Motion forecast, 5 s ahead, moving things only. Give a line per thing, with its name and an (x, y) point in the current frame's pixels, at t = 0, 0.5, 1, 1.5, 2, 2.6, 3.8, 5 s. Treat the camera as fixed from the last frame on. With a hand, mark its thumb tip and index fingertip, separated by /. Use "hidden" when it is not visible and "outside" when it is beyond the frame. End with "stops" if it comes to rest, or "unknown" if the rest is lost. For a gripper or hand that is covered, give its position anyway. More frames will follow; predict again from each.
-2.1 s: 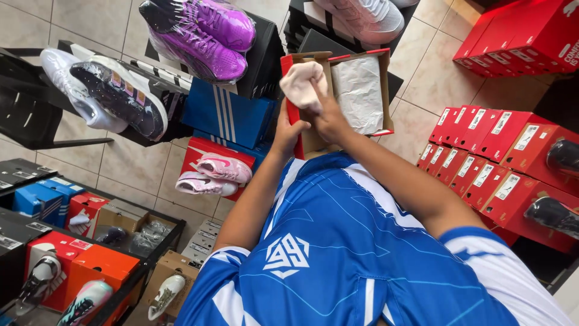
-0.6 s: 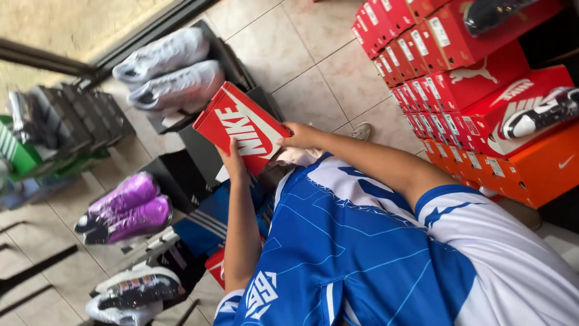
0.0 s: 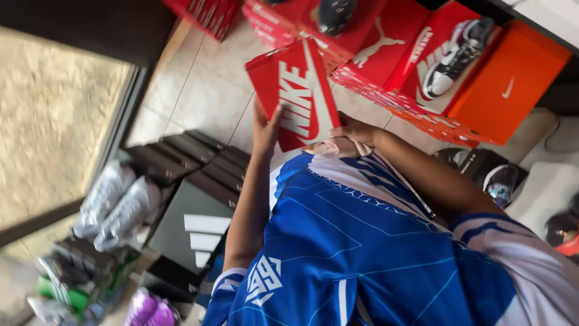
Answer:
red Nike shoebox: (293, 94) (409, 73) (489, 96) (523, 103) (514, 95) (514, 95) hidden hidden
pale pink cloth: (337, 147) (379, 135) (434, 146) (494, 153) (464, 163) (430, 191) (252, 260) (230, 257)
left hand: (283, 106)/(258, 90) (385, 85)/(371, 67) (472, 96)/(449, 80) (484, 114)/(469, 98) (469, 113)/(464, 93) (438, 191)/(441, 190) (259, 288)/(256, 288) (221, 275)/(215, 286)
right hand: (325, 133)/(321, 119) (403, 122)/(389, 114) (476, 137)/(468, 140) (531, 136)/(518, 138) (488, 156)/(482, 153) (453, 207)/(463, 210) (251, 267)/(248, 264) (216, 262)/(220, 254)

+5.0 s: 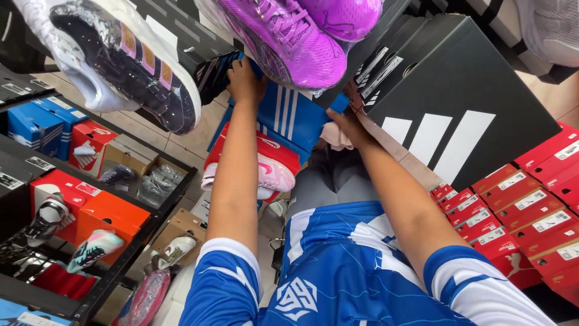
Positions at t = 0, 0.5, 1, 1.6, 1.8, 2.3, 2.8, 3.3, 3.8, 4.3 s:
pale pink cloth: (336, 136) (348, 148) (372, 170) (386, 205) (390, 243) (493, 249) outside (484, 122) (507, 92) (448, 133)
blue Adidas shoebox: (288, 107) (303, 116) (339, 134) (362, 181) (367, 230) (479, 251) (489, 142) (491, 157) (495, 167) (519, 187)
left hand: (267, 74)/(245, 59) (287, 89)/(273, 67) (322, 100)/(303, 86) (345, 146)/(330, 123) (346, 188)/(329, 155) (452, 180)/(430, 122) (451, 86)/(426, 53) (444, 76)/(443, 54) (440, 78)/(448, 39) (468, 138)/(507, 109)
right hand: (329, 112)/(328, 103) (348, 123)/(345, 123) (378, 144)/(378, 145) (396, 186)/(394, 180) (405, 222)/(398, 213) (522, 227)/(490, 225) outside (477, 143)/(500, 116) (490, 110)/(541, 71) (476, 142)/(495, 99)

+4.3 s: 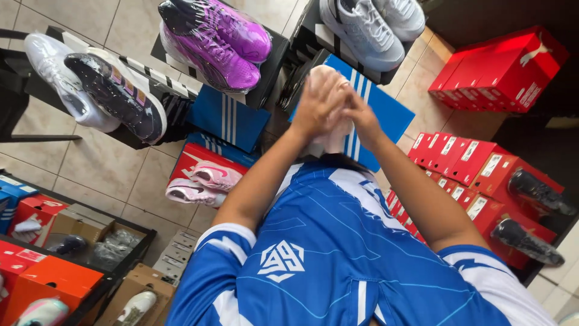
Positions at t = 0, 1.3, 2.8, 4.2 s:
pale pink cloth: (329, 109) (305, 137) (372, 104) (398, 129)
blue Adidas shoebox: (358, 112) (346, 114) (349, 113) (352, 115)
left hand: (342, 110)/(347, 84) (317, 141)/(317, 139) (335, 91)/(330, 71) (329, 92)/(323, 69)
right hand: (345, 110)/(345, 84) (356, 109)/(361, 81) (385, 105)/(384, 93) (396, 131)/(404, 119)

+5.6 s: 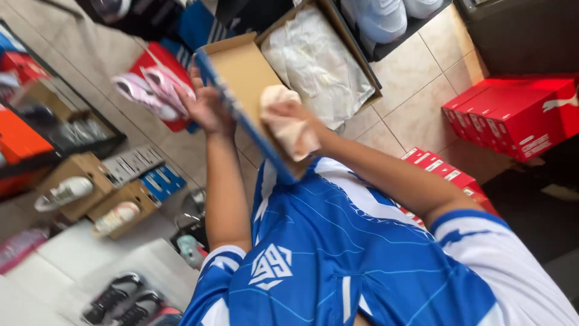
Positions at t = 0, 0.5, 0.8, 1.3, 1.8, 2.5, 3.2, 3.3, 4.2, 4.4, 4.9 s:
pale pink cloth: (288, 120) (217, 97) (236, 69) (244, 60) (415, 134) (364, 125) (423, 166) (445, 164) (427, 113) (424, 108) (426, 108)
blue Adidas shoebox: (285, 86) (271, 93) (271, 93) (270, 86) (297, 69) (318, 59) (489, 74) (518, 84) (465, 84) (454, 89) hidden
left hand: (180, 85)/(196, 61) (210, 115)/(217, 102) (212, 112)/(217, 95) (212, 110)/(215, 95) (250, 65)/(247, 41) (295, 72)/(285, 75) (443, 90)/(435, 36) (462, 96)/(448, 55) (453, 78)/(442, 69) (445, 80)/(438, 72) (440, 81)/(434, 80)
right hand: (287, 125)/(271, 112) (231, 127)/(211, 110) (241, 95)/(228, 65) (245, 87)/(235, 64) (417, 112)/(402, 98) (352, 106)/(358, 87) (447, 148)/(448, 135) (469, 149)/(468, 138) (441, 110)/(435, 112) (437, 108)/(431, 107) (439, 108)/(434, 106)

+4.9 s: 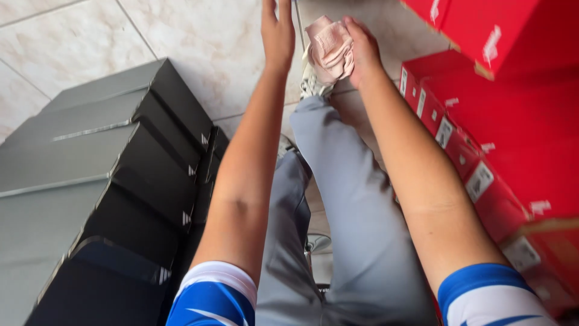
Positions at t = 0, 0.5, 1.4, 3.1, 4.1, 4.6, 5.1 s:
pale pink cloth: (329, 50) (306, 238) outside (223, 281) outside outside outside
blue Adidas shoebox: (128, 308) (128, 308) (128, 308) (177, 256) outside outside outside
left hand: (285, 0)/outside (291, 247)/(307, 242) outside (148, 282)/(134, 274) outside outside outside
right hand: (350, 21)/(342, 17) (301, 250)/(323, 212) outside (202, 276)/(200, 258) outside outside outside

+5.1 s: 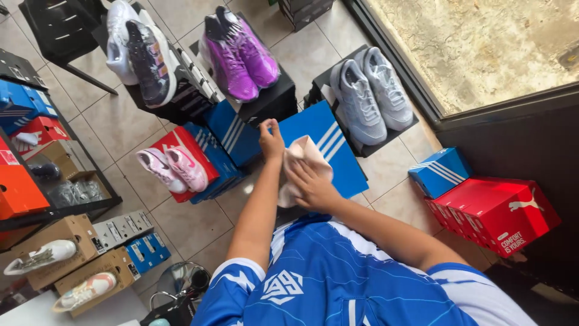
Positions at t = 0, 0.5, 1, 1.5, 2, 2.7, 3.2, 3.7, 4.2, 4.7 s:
pale pink cloth: (304, 166) (307, 113) (279, 133) (317, 131) (329, 155) (327, 97) (377, 185) (315, 229) (275, 164) (262, 139)
blue Adidas shoebox: (324, 152) (316, 164) (318, 158) (325, 157) (318, 154) (319, 151) (320, 150) (319, 157) (309, 158) (317, 161)
left hand: (275, 121)/(270, 120) (274, 121)/(263, 115) (300, 133)/(278, 132) (279, 134)/(274, 126) (276, 136)/(271, 129) (274, 132)/(269, 125) (273, 134)/(268, 128) (279, 131)/(270, 122) (284, 163)/(275, 159) (265, 143)/(269, 139)
right hand: (299, 194)/(291, 167) (297, 138)/(295, 115) (265, 129)/(276, 127) (300, 159)/(294, 139) (314, 187)/(306, 173) (327, 111)/(322, 97) (371, 179)/(365, 179) (327, 231)/(330, 221) (318, 162)/(323, 146) (316, 169)/(317, 143)

